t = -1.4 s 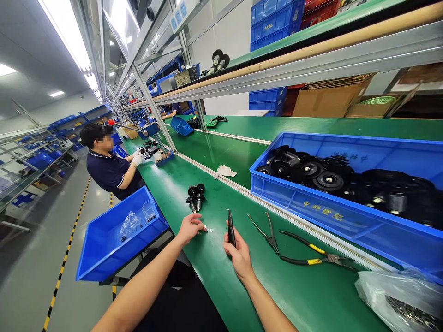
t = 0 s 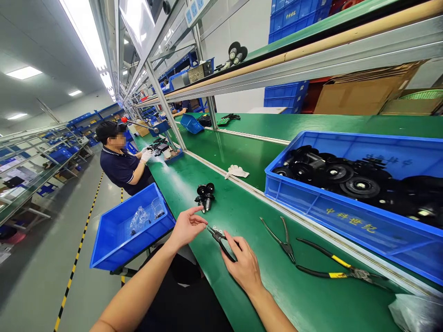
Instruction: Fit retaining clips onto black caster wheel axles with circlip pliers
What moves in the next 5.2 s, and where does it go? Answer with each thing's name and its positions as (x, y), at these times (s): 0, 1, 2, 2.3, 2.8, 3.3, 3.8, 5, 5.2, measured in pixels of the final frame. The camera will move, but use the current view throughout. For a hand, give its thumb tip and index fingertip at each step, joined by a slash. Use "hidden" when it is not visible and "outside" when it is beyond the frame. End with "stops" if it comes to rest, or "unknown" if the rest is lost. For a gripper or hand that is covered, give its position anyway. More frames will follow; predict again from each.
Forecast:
black circlip pliers: (219, 240) (220, 240) (232, 232) (232, 229) (224, 237) (219, 242) stops
black caster wheel with axle: (200, 201) (200, 201) (207, 194) (208, 195) (205, 222) (203, 228) (201, 228) (205, 226) (205, 227)
small metal retaining clip: (207, 227) (208, 227) (225, 218) (225, 216) (212, 225) (206, 230) stops
left hand: (207, 228)/(205, 208) (209, 228)/(207, 212) (215, 202)/(205, 188) (216, 204)/(206, 187) (205, 226)/(203, 205) (199, 232)/(201, 209) (194, 230)/(204, 214) (200, 227)/(200, 213) (202, 229)/(201, 214)
right hand: (225, 247)/(224, 231) (227, 248)/(225, 230) (233, 242)/(237, 224) (233, 242)/(237, 224) (229, 247)/(230, 229) (228, 248)/(225, 232) (230, 251)/(222, 233) (225, 254)/(222, 234) (226, 252)/(223, 233)

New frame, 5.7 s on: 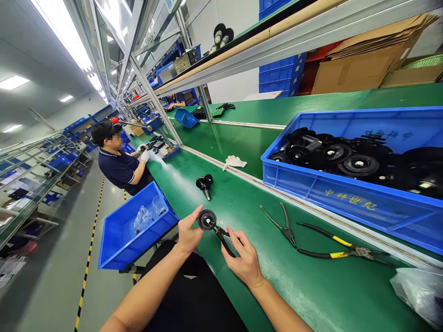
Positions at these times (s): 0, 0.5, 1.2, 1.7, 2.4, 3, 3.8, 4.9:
black circlip pliers: (222, 236) (221, 233) (241, 222) (255, 215) (255, 214) (254, 214) (243, 219) (217, 235)
black caster wheel with axle: (207, 219) (207, 218) outside hidden hidden hidden hidden hidden
left hand: (203, 221)/(203, 206) (203, 222)/(204, 207) outside/(364, 148) (214, 208)/(214, 196) (220, 223)/(219, 212) (202, 237)/(193, 231) (197, 227)/(195, 230) (206, 224)/(201, 223)
right hand: (228, 242)/(228, 226) (223, 244)/(223, 224) (251, 225)/(251, 232) (253, 221)/(249, 212) (253, 221)/(248, 213) (252, 222)/(247, 213) (237, 230)/(237, 216) (226, 242)/(221, 226)

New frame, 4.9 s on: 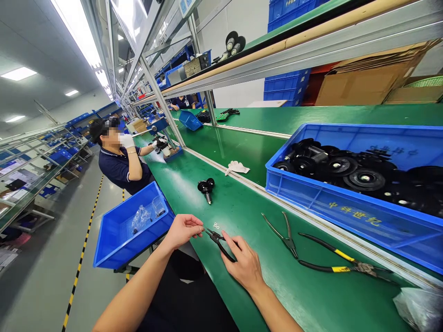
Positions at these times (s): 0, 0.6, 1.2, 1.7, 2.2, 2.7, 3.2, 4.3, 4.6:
black circlip pliers: (217, 240) (216, 240) (219, 238) (220, 237) (237, 227) (232, 230) (223, 235) (216, 240) (216, 240)
black caster wheel with axle: (207, 193) (207, 193) (207, 193) (207, 193) (205, 190) (208, 205) (205, 221) (201, 229) (200, 229)
small metal retaining clip: (204, 230) (202, 230) (206, 228) (208, 227) (231, 212) (224, 216) (212, 222) (205, 231) (204, 231)
left hand: (207, 229)/(202, 227) (203, 231)/(204, 225) (206, 228)/(209, 218) (209, 227)/(213, 218) (213, 194)/(203, 190) (209, 212)/(200, 201) (202, 227)/(197, 218) (202, 233)/(197, 211) (200, 232)/(196, 212)
right hand: (226, 248)/(222, 232) (224, 247)/(222, 230) (229, 244)/(226, 228) (229, 247)/(226, 228) (236, 238)/(241, 220) (235, 241)/(237, 222) (230, 246)/(229, 227) (228, 251)/(220, 231) (228, 249)/(219, 231)

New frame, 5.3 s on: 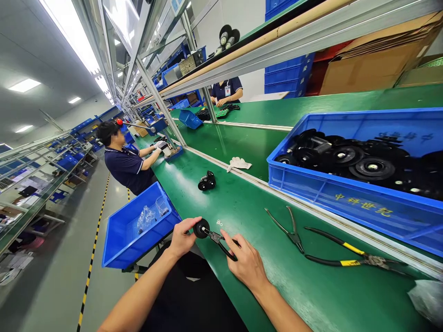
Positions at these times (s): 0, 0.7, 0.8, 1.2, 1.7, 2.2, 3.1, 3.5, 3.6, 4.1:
black circlip pliers: (217, 240) (217, 239) (217, 238) (217, 238) (221, 240) (220, 239) (266, 234) (263, 237) (261, 238) (259, 220)
black caster wheel with axle: (201, 228) (203, 225) (204, 224) (207, 222) (207, 223) (207, 224) (272, 216) hidden hidden hidden
left hand: (199, 229)/(203, 219) (199, 227)/(201, 216) (200, 226)/(200, 213) (204, 224)/(201, 211) (202, 224)/(203, 212) (203, 224)/(204, 213) (278, 216)/(267, 205) (412, 167)/(346, 159) (310, 189)/(292, 176) (214, 226)/(214, 216)
right hand: (237, 250)/(221, 231) (229, 249)/(221, 230) (225, 249)/(222, 230) (217, 250)/(224, 230) (223, 250)/(228, 231) (223, 249)/(227, 231) (260, 226)/(252, 228) (256, 230)/(256, 242) (259, 227)/(255, 232) (259, 226)/(252, 217)

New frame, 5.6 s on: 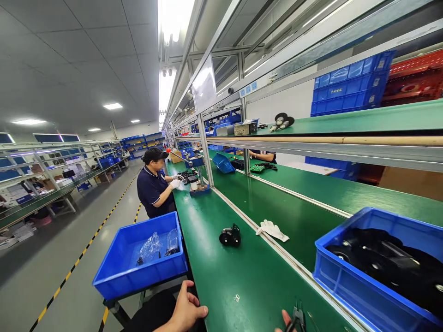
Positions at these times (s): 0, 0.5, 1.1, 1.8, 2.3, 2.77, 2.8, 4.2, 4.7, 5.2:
black circlip pliers: hidden hidden (294, 325) (236, 324) (231, 330) (231, 326) (231, 325) (231, 325) (248, 315) (253, 308)
small metal retaining clip: hidden hidden hidden hidden (216, 305) (218, 303) (218, 303) (217, 303) (236, 291) (243, 283)
left hand: (213, 310)/(198, 285) (209, 309)/(196, 290) (207, 302)/(196, 290) (213, 288)/(208, 281) (220, 301)/(215, 288) (222, 300)/(217, 289) (222, 299)/(217, 288) (224, 300)/(220, 275) (226, 266)/(224, 253) (230, 230)/(228, 227)

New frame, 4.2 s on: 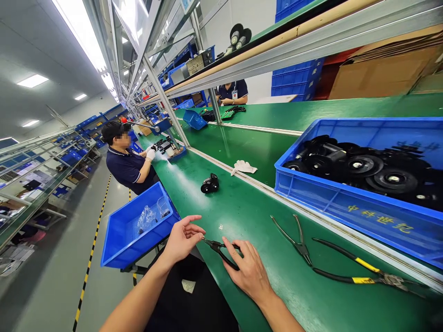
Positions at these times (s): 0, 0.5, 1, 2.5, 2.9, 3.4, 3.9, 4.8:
black circlip pliers: (217, 248) (229, 237) (232, 230) (233, 229) (232, 231) (227, 235) (226, 235) (223, 241)
black caster wheel with axle: hidden hidden (209, 183) (193, 187) (207, 208) (204, 225) (206, 226) (206, 229)
small metal retaining clip: (204, 239) (218, 225) (223, 217) (224, 216) (222, 218) (217, 223) (214, 224) (209, 230)
left hand: (207, 236)/(203, 219) (207, 210)/(204, 201) (209, 181)/(207, 179) (197, 187)/(197, 187) (207, 212)/(201, 199) (203, 231)/(199, 212) (209, 232)/(198, 206) (207, 232)/(201, 209)
right hand: (228, 256)/(223, 237) (234, 250)/(235, 230) (237, 245)/(239, 225) (237, 244)/(239, 225) (237, 245)/(238, 226) (235, 249)/(233, 228) (235, 250)/(232, 229) (237, 253)/(228, 232)

